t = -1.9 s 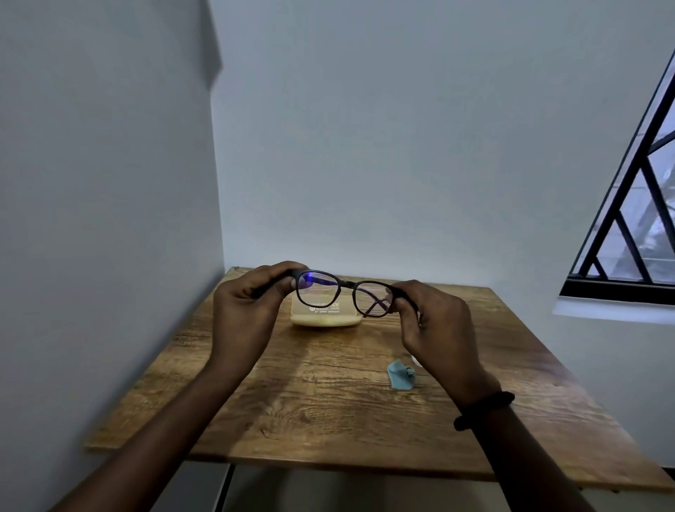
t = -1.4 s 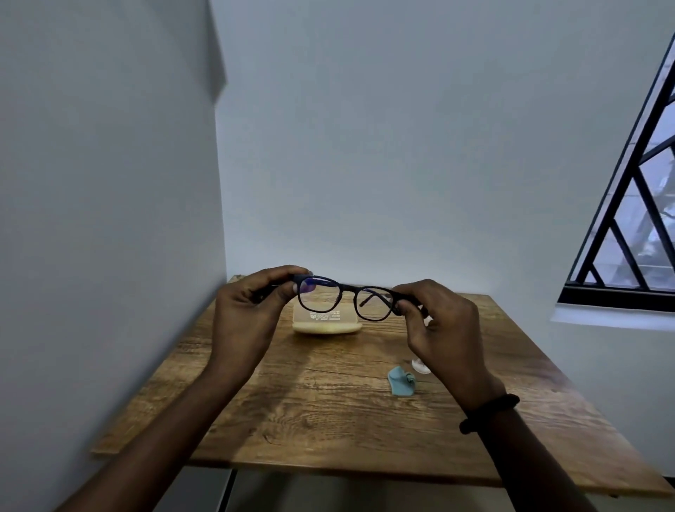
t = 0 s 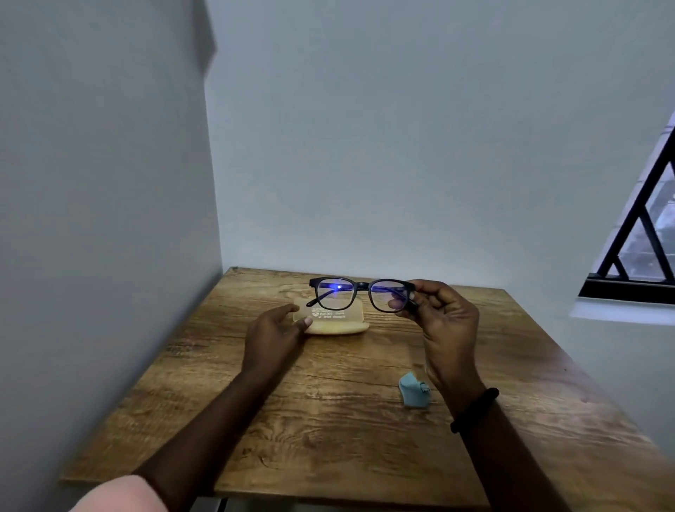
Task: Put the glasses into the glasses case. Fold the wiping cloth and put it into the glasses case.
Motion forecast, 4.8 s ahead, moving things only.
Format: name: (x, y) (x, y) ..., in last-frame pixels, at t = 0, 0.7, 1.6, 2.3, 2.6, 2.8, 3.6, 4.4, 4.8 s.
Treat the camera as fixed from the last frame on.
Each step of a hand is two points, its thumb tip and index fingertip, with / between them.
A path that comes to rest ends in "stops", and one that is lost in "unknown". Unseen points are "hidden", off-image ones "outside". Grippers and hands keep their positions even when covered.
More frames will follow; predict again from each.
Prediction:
black-framed glasses: (362, 292) (336, 307) (333, 327) (332, 327) (332, 327) (339, 320) stops
light blue wiping cloth: (415, 391) (415, 391) (415, 391) (415, 391) (415, 391) (415, 391) (415, 391) (353, 277) (351, 289)
left hand: (311, 318)/(299, 305) (312, 343)/(306, 341) (317, 348)/(288, 290) (315, 336)/(285, 290) (315, 334)/(288, 293) (315, 332)/(288, 294) (316, 316)/(303, 295) (343, 282)/(345, 273) (342, 290)/(343, 282)
right hand: (410, 293)/(410, 283) (375, 309)/(374, 302) (371, 324)/(366, 317) (375, 331)/(365, 314) (374, 334)/(361, 321) (375, 331)/(366, 311) (434, 369)/(433, 351) (359, 284)/(350, 279) (361, 294)/(352, 289)

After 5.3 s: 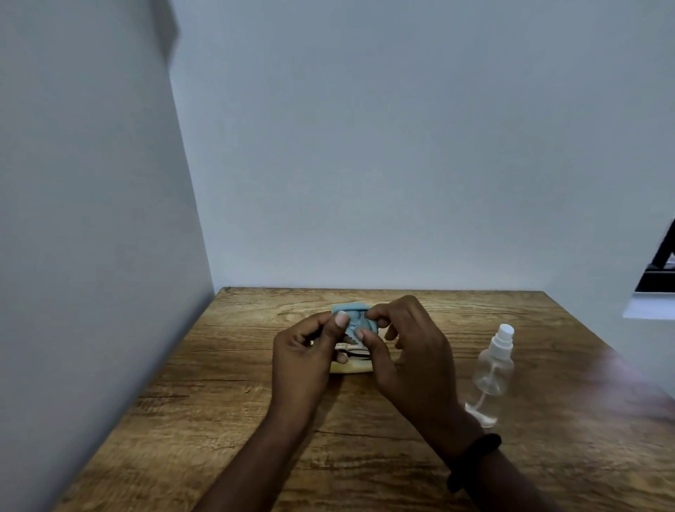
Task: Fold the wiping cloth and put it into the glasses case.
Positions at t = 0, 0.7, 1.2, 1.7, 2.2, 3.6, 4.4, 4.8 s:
light blue wiping cloth: (354, 321) (337, 322) (350, 335) (362, 332) (366, 333) (354, 330) (364, 334) (372, 334)
left hand: (343, 316)/(352, 314) (322, 304)/(329, 306) (345, 317)/(345, 316) (357, 325)/(356, 307) (359, 329)/(361, 303) (347, 329)/(350, 301) (352, 330)/(352, 302) (323, 334)/(350, 341)
right hand: (363, 327)/(370, 318) (381, 325)/(371, 320) (359, 332)/(359, 339) (376, 318)/(368, 330) (390, 312)/(382, 324) (371, 329)/(363, 327) (382, 321)/(381, 323) (417, 299)/(419, 296)

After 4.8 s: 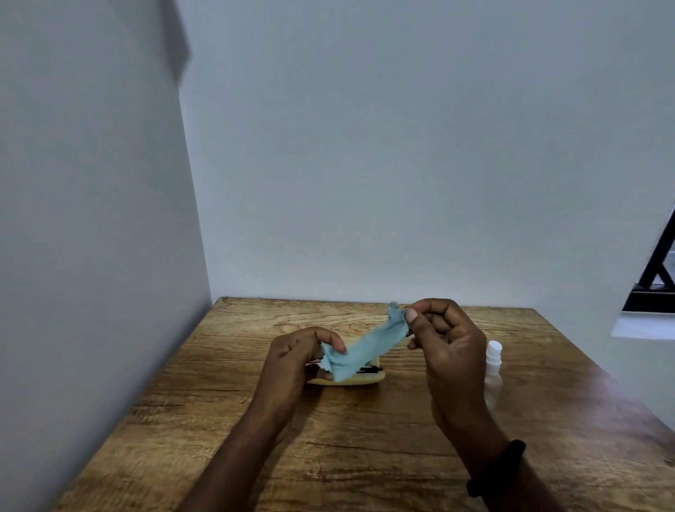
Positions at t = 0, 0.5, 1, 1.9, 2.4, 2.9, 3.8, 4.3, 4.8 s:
light blue wiping cloth: (366, 347) (380, 382) (359, 390) (369, 493) outside (364, 502) (352, 498) (381, 495) (380, 489)
left hand: (319, 346)/(344, 354) (375, 348)/(370, 347) (364, 341)/(357, 346) (308, 499)/(309, 505) outside (309, 468)/(307, 474) (330, 434)/(328, 433) (316, 441)/(321, 446) (311, 445)/(313, 453)
right hand: (409, 314)/(411, 311) (382, 333)/(380, 330) (371, 339)/(367, 342) (450, 482)/(445, 491) outside (423, 469)/(418, 474) (393, 486)/(391, 476) outside outside

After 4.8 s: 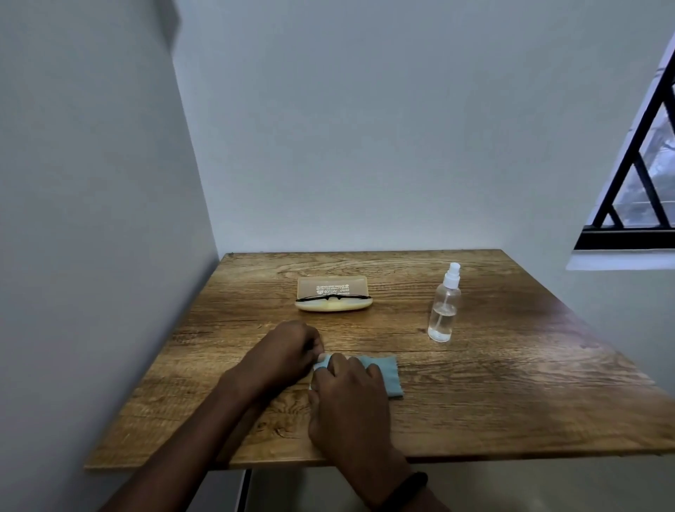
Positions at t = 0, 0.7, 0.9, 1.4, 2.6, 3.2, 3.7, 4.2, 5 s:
light blue wiping cloth: (370, 373) (350, 366) (365, 373) (375, 376) (378, 377) (376, 378) (377, 375) (379, 382) (380, 388)
left hand: (317, 350)/(319, 355) (324, 341)/(326, 344) (344, 334)/(349, 337) (388, 345)/(388, 343) (363, 344)/(362, 343) (367, 359)/(359, 355) (361, 364)/(361, 345) (362, 372)/(365, 365) (338, 385)/(367, 387)
right hand: (313, 409)/(318, 392) (345, 378)/(348, 387) (374, 380)/(379, 388) (407, 382)/(408, 391) (402, 350)/(392, 343) (386, 360)/(387, 362) (392, 361)/(388, 347) (398, 370)/(393, 365) (417, 376)/(398, 380)

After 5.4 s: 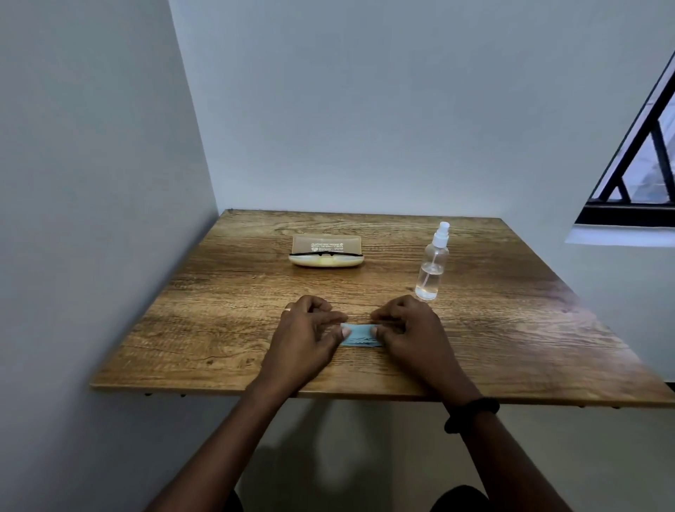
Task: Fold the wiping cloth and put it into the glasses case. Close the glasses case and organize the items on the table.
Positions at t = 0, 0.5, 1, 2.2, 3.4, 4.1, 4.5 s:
light blue wiping cloth: (361, 335) (351, 301) (331, 231) (326, 258) (329, 259) hidden hidden
left hand: (348, 325)/(346, 313) (332, 296)/(331, 298) (319, 225)/(313, 221) (319, 277)/(288, 218) (314, 280)/(304, 249) (312, 274)/(305, 247) (311, 272)/(304, 245)
right hand: (372, 327)/(372, 315) (365, 298)/(366, 298) (342, 226)/(345, 225) (338, 250)/(344, 250) (334, 277)/(346, 242) (337, 270)/(338, 245) (336, 268)/(337, 245)

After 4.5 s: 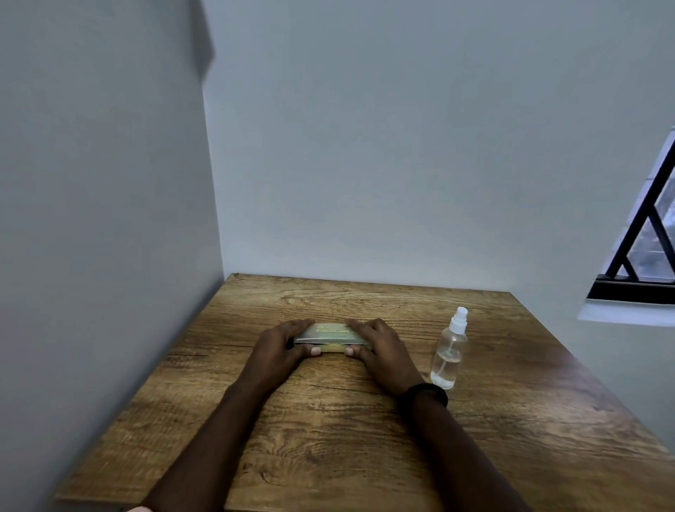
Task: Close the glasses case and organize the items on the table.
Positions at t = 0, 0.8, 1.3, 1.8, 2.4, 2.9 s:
clear spray bottle with white top: (449, 350) (449, 350) (449, 350) (444, 344) (408, 316) (399, 322)
right hand: (346, 346)/(347, 318) (347, 347)/(348, 318) (402, 333)/(447, 296) (430, 354)/(447, 328) (399, 322)/(411, 297) (386, 332)/(404, 302)

